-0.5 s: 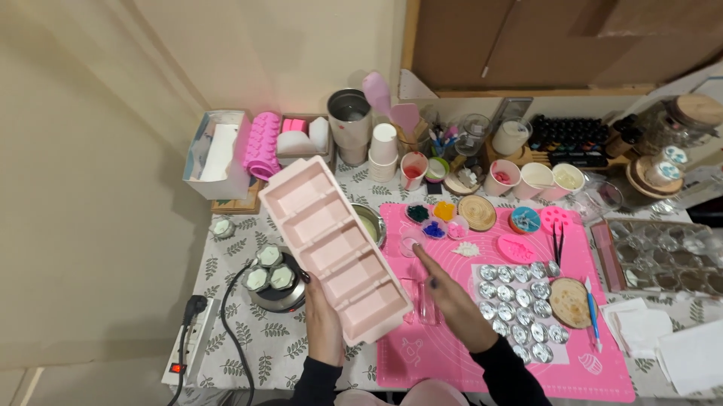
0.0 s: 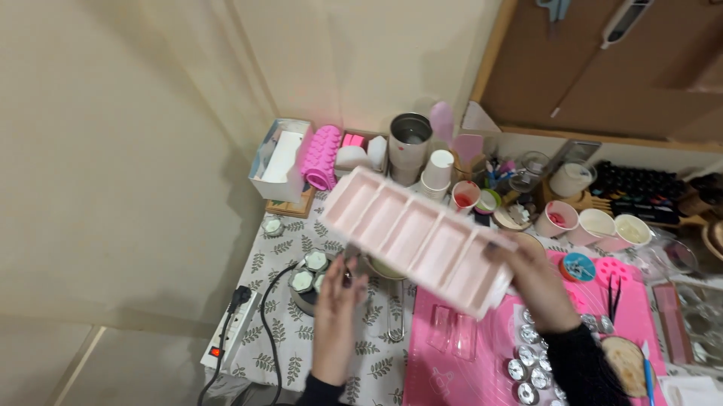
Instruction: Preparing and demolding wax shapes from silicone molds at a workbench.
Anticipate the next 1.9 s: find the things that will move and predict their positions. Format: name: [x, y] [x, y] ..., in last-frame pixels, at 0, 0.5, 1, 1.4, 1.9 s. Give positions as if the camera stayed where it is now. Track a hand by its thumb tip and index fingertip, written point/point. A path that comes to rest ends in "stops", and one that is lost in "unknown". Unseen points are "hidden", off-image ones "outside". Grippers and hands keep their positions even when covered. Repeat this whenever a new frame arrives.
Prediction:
pale pink five-cavity silicone mold: [417, 240] [369, 187] [330, 191] [315, 180] [318, 201]
left hand: [349, 284]/[339, 255] [246, 298]/[245, 285] [300, 237]/[303, 225] [255, 194]/[264, 192] [276, 208]/[278, 205]
right hand: [493, 253]/[484, 238] [405, 153]/[406, 165] [393, 171]/[386, 180] [414, 173]/[405, 185] [389, 306]/[385, 310]

